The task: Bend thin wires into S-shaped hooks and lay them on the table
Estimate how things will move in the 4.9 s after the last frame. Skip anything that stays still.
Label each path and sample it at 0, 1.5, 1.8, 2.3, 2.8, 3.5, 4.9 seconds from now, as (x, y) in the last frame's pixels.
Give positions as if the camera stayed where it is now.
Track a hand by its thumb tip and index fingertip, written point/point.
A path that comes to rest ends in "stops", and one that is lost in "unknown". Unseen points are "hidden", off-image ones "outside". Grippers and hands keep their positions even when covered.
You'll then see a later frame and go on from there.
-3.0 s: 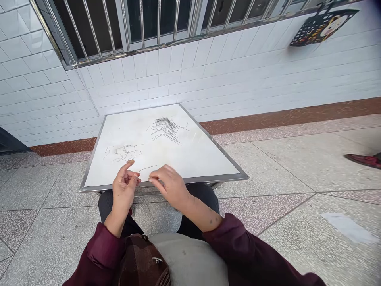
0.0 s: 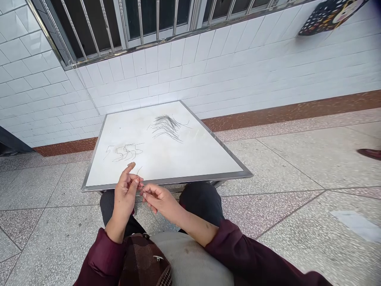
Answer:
left hand: (138, 178)/(134, 164) (135, 179)/(130, 166) (137, 181)/(134, 167) (145, 184)/(144, 170) (144, 183)/(143, 170) (145, 186)/(146, 171) (146, 186)/(137, 170)
right hand: (142, 196)/(142, 196) (146, 194)/(142, 197) (146, 196)/(144, 200) (153, 193)/(154, 200) (152, 192)/(154, 195) (155, 189)/(154, 194) (162, 178)/(158, 175)

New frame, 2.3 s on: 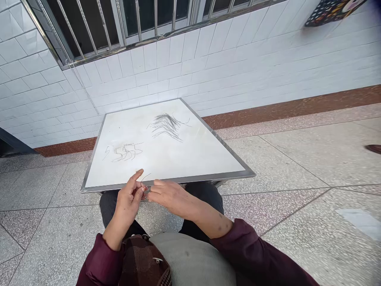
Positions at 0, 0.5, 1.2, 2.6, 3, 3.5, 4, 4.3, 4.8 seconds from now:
left hand: (144, 186)/(142, 171) (143, 184)/(142, 171) (143, 188)/(144, 172) (144, 188)/(136, 171) (144, 187)/(137, 173) (144, 189)/(139, 174) (140, 187)/(135, 174) (142, 187)/(136, 175) (145, 187)/(140, 175)
right hand: (152, 194)/(153, 202) (150, 194)/(153, 197) (154, 190)/(153, 195) (161, 179)/(157, 176) (163, 175)/(160, 173) (162, 177)/(158, 181) (173, 174)/(171, 167) (160, 183)/(153, 182) (160, 182)/(155, 184)

